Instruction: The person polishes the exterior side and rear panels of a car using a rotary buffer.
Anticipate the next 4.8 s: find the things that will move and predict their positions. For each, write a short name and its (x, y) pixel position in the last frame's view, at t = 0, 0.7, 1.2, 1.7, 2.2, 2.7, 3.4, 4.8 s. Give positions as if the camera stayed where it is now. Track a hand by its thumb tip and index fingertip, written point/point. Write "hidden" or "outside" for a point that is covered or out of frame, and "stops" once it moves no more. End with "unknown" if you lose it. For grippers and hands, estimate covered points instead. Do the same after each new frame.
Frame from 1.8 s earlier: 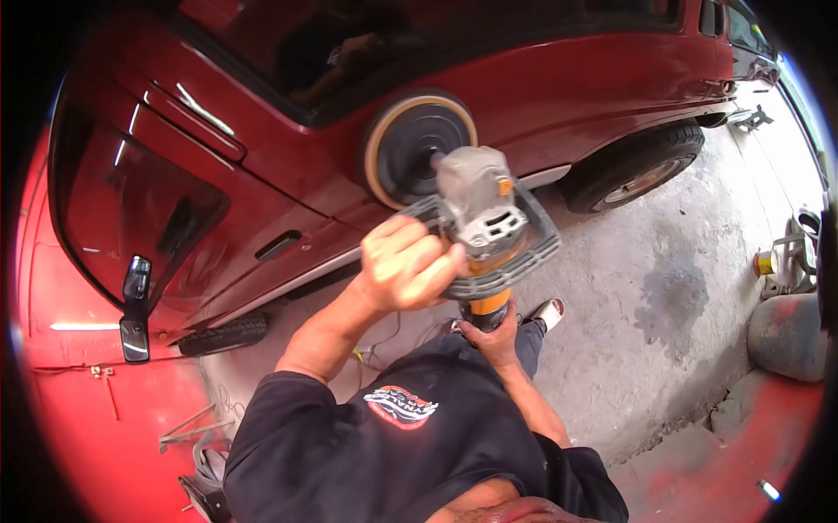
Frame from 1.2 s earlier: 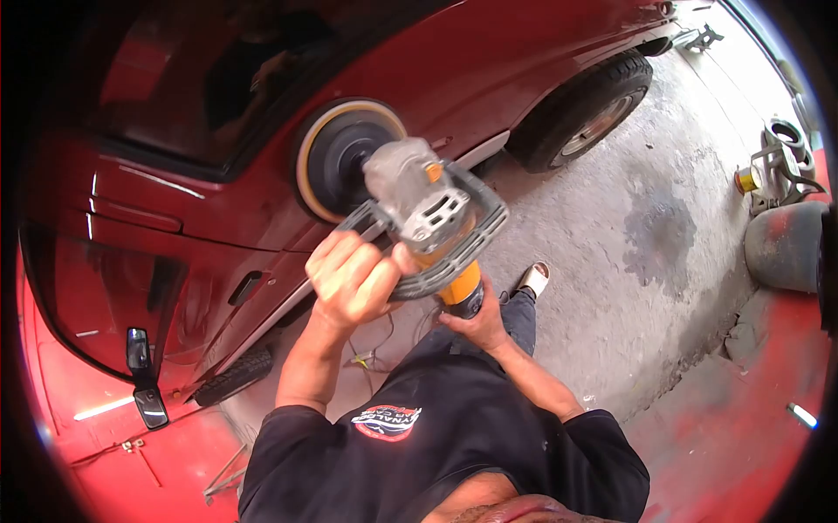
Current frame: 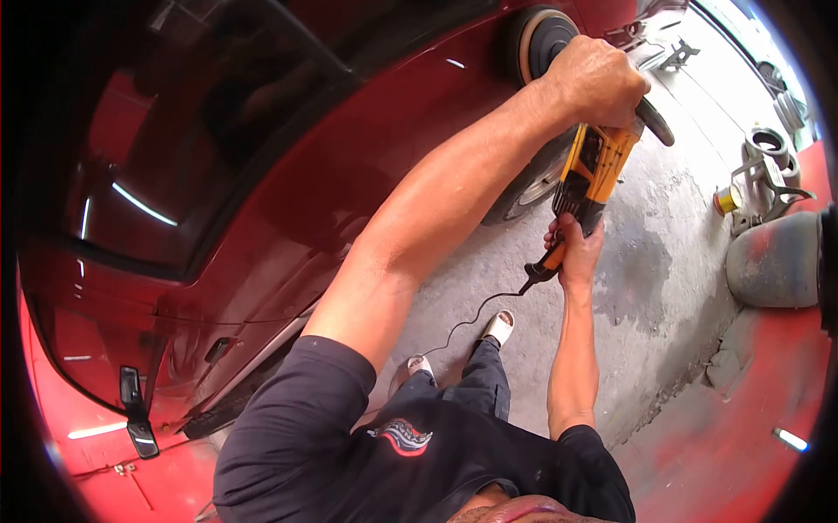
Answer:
yellow and gray rotary buffer: (596, 137) (345, 321) (231, 377) (118, 383) (176, 390) (305, 351) (365, 293) (440, 265)
left hand: (624, 116)/(626, 90) (310, 375)/(293, 371) (197, 420)/(198, 435) (104, 422)/(114, 434) (156, 431)/(164, 442) (265, 391)/(259, 406) (334, 351)/(321, 356) (422, 286)/(415, 291)
right hand: (561, 212)/(571, 210) (371, 390)/(399, 362) (296, 430)/(308, 395) (204, 426)/(193, 383) (251, 431)/(254, 390) (321, 411)/(347, 379) (361, 378)/(382, 351) (404, 346)/(432, 321)

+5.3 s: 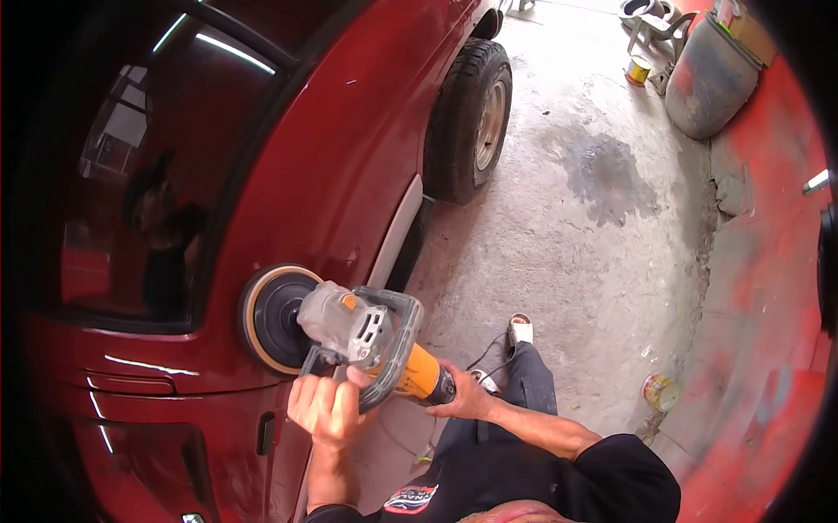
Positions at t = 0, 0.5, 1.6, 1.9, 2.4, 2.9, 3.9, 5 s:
yellow and gray rotary buffer: (359, 332) (399, 201) (492, 14) (455, 53) outside outside stops
left hand: (344, 368)/(344, 400) (396, 195)/(397, 225) outside (455, 25)/(455, 35) outside outside outside outside
right hand: (427, 413)/(429, 356) (469, 310)/(467, 255) (539, 110)/(538, 96) (531, 161)/(524, 124) (556, 83)/(548, 69) (559, 50)/(552, 41) (564, 56)/(555, 47) (566, 49)/(557, 38)

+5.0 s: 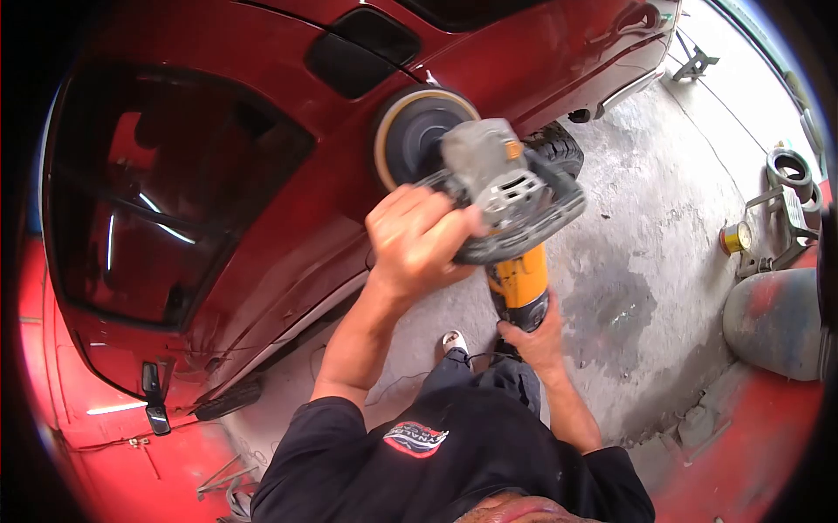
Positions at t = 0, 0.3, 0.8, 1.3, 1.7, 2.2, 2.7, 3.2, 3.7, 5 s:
yellow and gray rotary buffer: (496, 192) (446, 212) (579, 126) (428, 214) (453, 208) (519, 173) (356, 295) (490, 213) (376, 295) (428, 226)
left hand: (470, 206)/(449, 234) (412, 237)/(392, 277) (566, 134)/(559, 125) (390, 238)/(377, 272) (419, 229)/(403, 263) (490, 192)/(461, 211) (325, 323)/(320, 343) (445, 248)/(438, 246) (353, 325)/(347, 343) (380, 252)/(370, 285)
right hand: (499, 324)/(534, 280) (484, 335)/(518, 280) (556, 266)/(582, 240) (465, 331)/(505, 273) (479, 326)/(519, 273) (506, 299)/(542, 266) (407, 367)/(437, 318) (460, 319)/(496, 289) (404, 371)/(432, 325) (450, 338)/(491, 290)

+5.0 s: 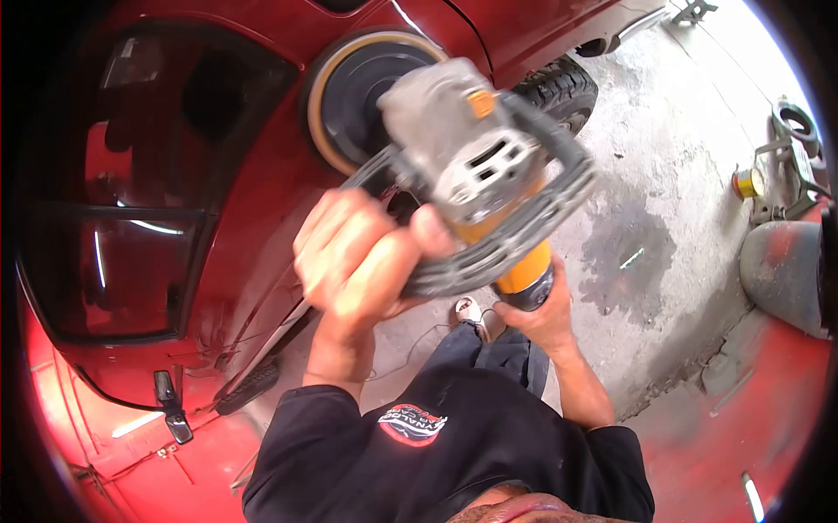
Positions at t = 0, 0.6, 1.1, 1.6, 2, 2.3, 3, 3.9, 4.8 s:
yellow and gray rotary buffer: (465, 160) (384, 226) (353, 252) (518, 125) (433, 150) (384, 139) (263, 94) (277, 19) (261, 54)
left hand: (414, 197)/(402, 252) (320, 289)/(314, 326) (297, 321)/(295, 349) (455, 151)/(411, 194) (364, 226)/(319, 257) (308, 247)/(252, 267) (102, 204)/(99, 296) unknown
right hand: (496, 305)/(541, 240) (443, 337)/(483, 270) (438, 347)/(471, 275) (513, 278)/(561, 229) (458, 308)/(506, 249) (427, 312)/(471, 243) (352, 315)/(408, 220) (327, 297)/(398, 189) (348, 299)/(413, 198)

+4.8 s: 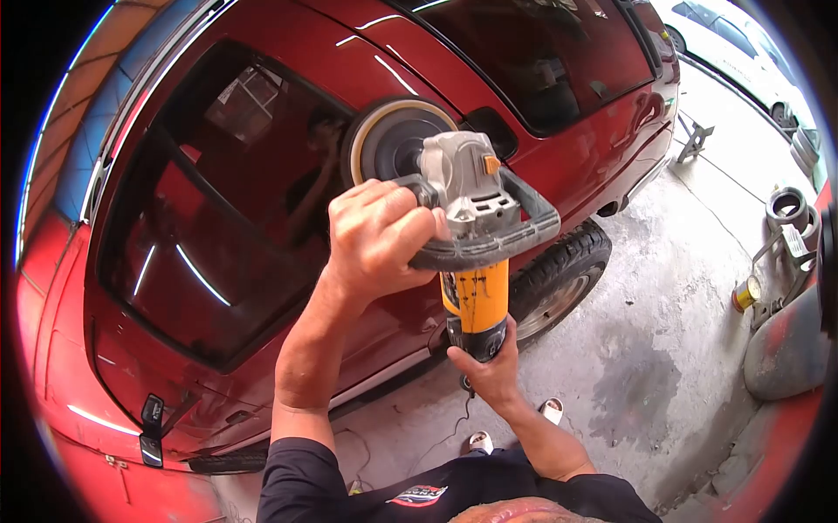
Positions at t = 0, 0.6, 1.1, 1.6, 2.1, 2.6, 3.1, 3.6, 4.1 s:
yellow and gray rotary buffer: (469, 212) (408, 144) (454, 167) (468, 184) (402, 130) (491, 277) (539, 281) (503, 304) (367, 383)
left hand: (437, 216)/(414, 233) (334, 125)/(312, 163) (411, 154)/(388, 174) (436, 170)/(413, 188) (334, 107)/(307, 139) (473, 308)/(460, 307) (525, 306)/(512, 305) (475, 332)/(456, 335) (334, 410)/(329, 427)
right hand: (448, 350)/(492, 302) (412, 310)/(467, 245) (436, 322)/(485, 266) (444, 329)/(491, 280) (414, 291)/(468, 227) (474, 383)/(507, 345) (520, 383)/(551, 354) (503, 398)/(533, 366) (420, 453)/(440, 405)

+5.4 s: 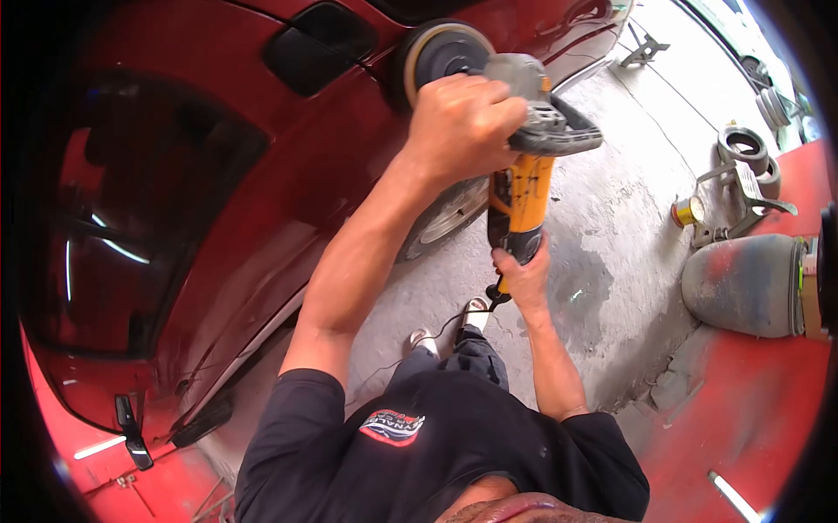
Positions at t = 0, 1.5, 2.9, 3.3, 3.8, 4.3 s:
yellow and gray rotary buffer: (524, 131) (603, 58) (510, 123) (536, 130) (602, 92) (622, 67)
left hand: (506, 134)/(507, 122) (622, 48)/(621, 46) (538, 116)/(538, 131) (560, 116)/(560, 136) (625, 87)/(629, 84) (637, 64)/(640, 59)
right hand: (492, 254)/(517, 229) (591, 145)/(597, 129) (538, 230)/(546, 180) (538, 238)/(549, 197) (594, 176)/(594, 159) (614, 125)/(609, 124)

